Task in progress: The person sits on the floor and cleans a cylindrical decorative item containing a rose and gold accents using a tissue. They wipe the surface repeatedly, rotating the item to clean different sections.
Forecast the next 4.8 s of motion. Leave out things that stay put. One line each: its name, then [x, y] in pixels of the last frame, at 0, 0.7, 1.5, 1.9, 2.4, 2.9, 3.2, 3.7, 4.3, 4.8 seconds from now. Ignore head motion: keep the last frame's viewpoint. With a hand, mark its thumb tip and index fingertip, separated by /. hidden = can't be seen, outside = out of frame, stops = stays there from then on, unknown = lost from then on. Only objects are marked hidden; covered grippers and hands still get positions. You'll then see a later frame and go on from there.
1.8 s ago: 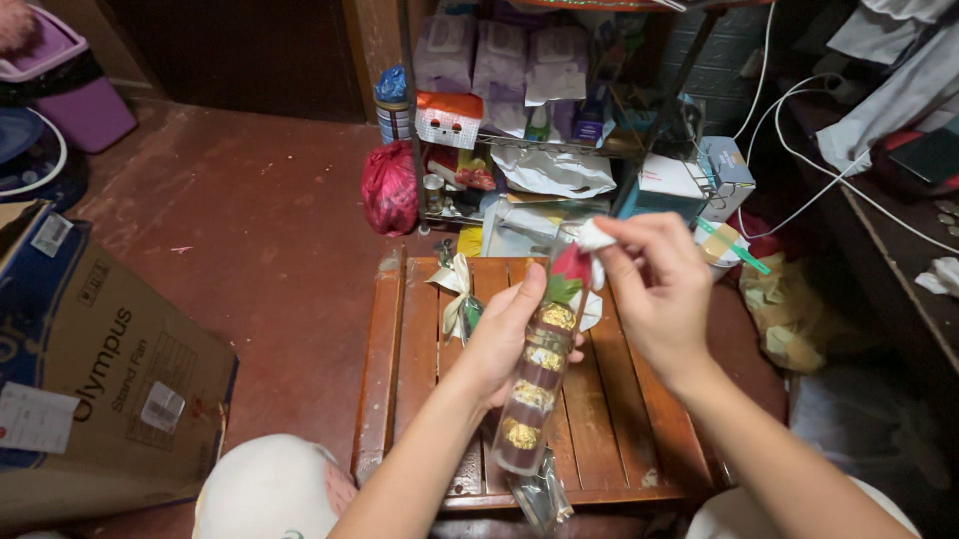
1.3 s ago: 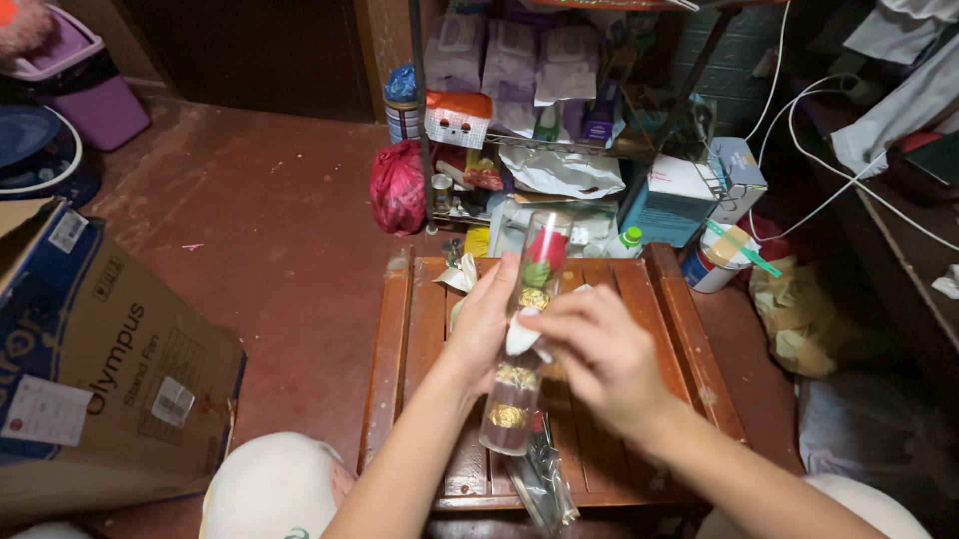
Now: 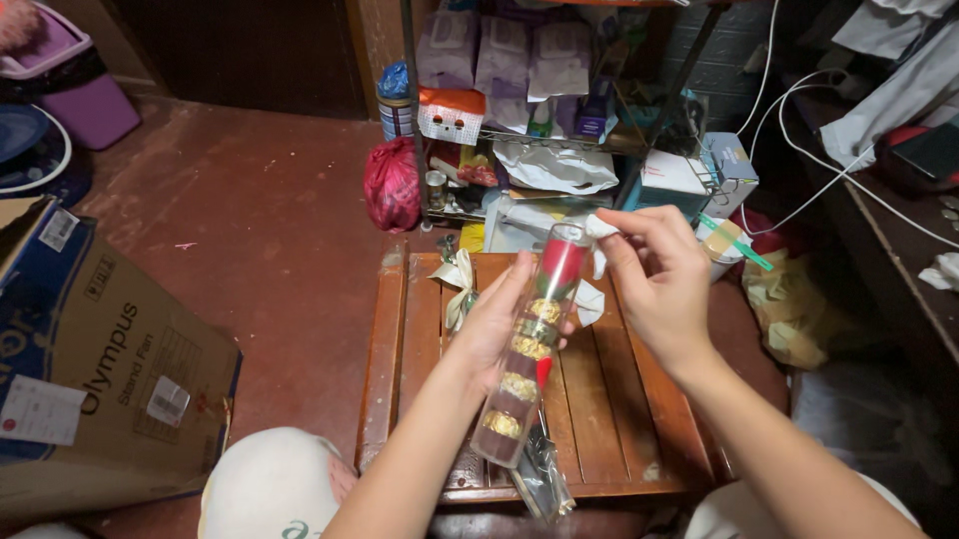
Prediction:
clear tube with rose and gold chocolates: [532, 346] [514, 337] [518, 340] [515, 327] [499, 319] [513, 319] [504, 308] [505, 315] [496, 300] [502, 309]
crumpled white tissue: [599, 232] [521, 313] [540, 297] [508, 329] [493, 407] [532, 305] [499, 373] [534, 327] [495, 394] [530, 293]
left hand: [523, 255]/[554, 270] [509, 250]/[534, 259] [520, 255]/[539, 273] [503, 251]/[512, 261] [480, 244]/[491, 260] [485, 243]/[518, 250] [500, 243]/[498, 256] [487, 247]/[521, 261] [476, 237]/[507, 247] [476, 255]/[507, 268]
right hand: [605, 236]/[600, 215] [538, 320]/[526, 296] [557, 303]/[544, 279] [534, 333]/[517, 309] [522, 409]/[497, 392] [545, 305]/[534, 285] [525, 372]/[507, 356] [552, 333]/[541, 315] [517, 393]/[499, 378] [534, 296]/[528, 281]

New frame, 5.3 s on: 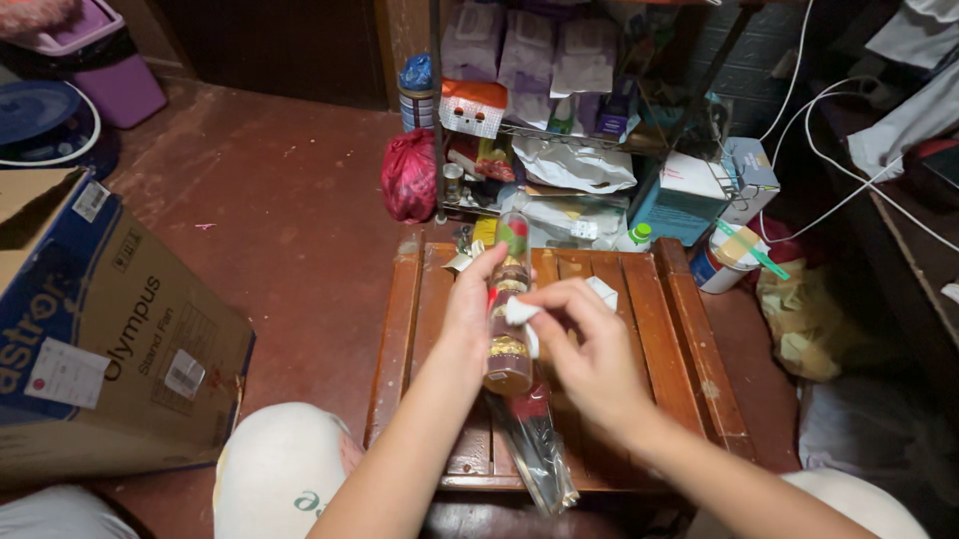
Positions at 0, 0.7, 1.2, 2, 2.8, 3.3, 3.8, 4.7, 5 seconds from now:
clear tube with rose and gold chocolates: [509, 299] [512, 294] [507, 286] [528, 281] [506, 276] [532, 276] [509, 258] [531, 255] [519, 253]
crumpled white tissue: [521, 313] [546, 270] [499, 346] [549, 272] [534, 329] [565, 264] [507, 367] [651, 262] [617, 265]
left hand: [498, 245]/[521, 266] [494, 240]/[526, 251] [497, 236]/[513, 260] [507, 232]/[551, 236] [487, 225]/[521, 227] [505, 233]/[539, 224] [478, 220]/[517, 211] [526, 243]/[512, 215] [488, 222]/[504, 224]
right hand: [536, 319]/[526, 307] [553, 274]/[547, 259] [519, 352]/[507, 333] [563, 282]/[559, 266] [561, 339]/[553, 313] [577, 275]/[574, 253] [532, 371]/[521, 356] [661, 260]/[664, 251] [628, 267]/[620, 260]

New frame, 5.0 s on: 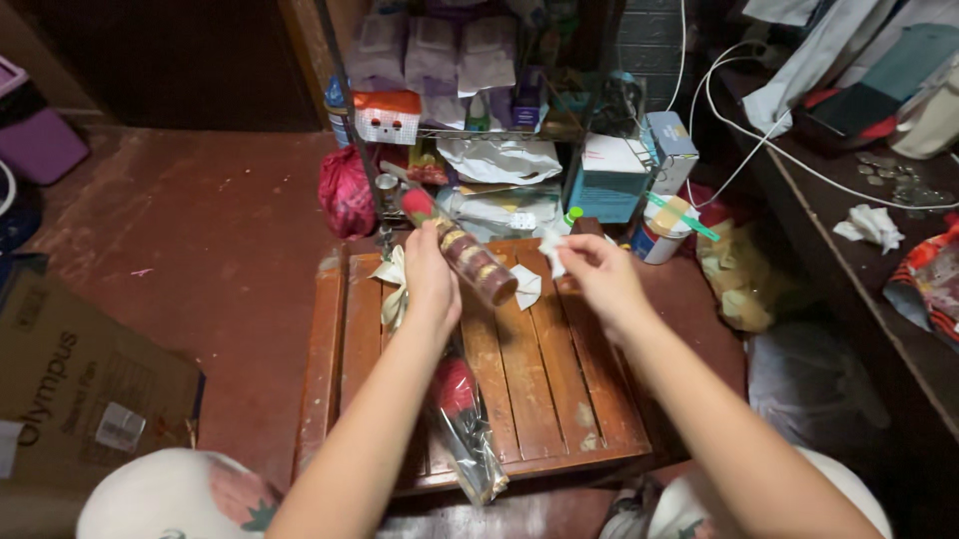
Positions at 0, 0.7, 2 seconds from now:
clear tube with rose and gold chocolates: [458, 247] [479, 262] [518, 311]
crumpled white tissue: [553, 250] [503, 270] [582, 263]
left hand: [424, 219]/[442, 220] [437, 246]/[464, 241] [466, 284]/[510, 278]
right hand: [562, 251]/[556, 246] [511, 279]/[515, 265] [584, 262]/[590, 257]

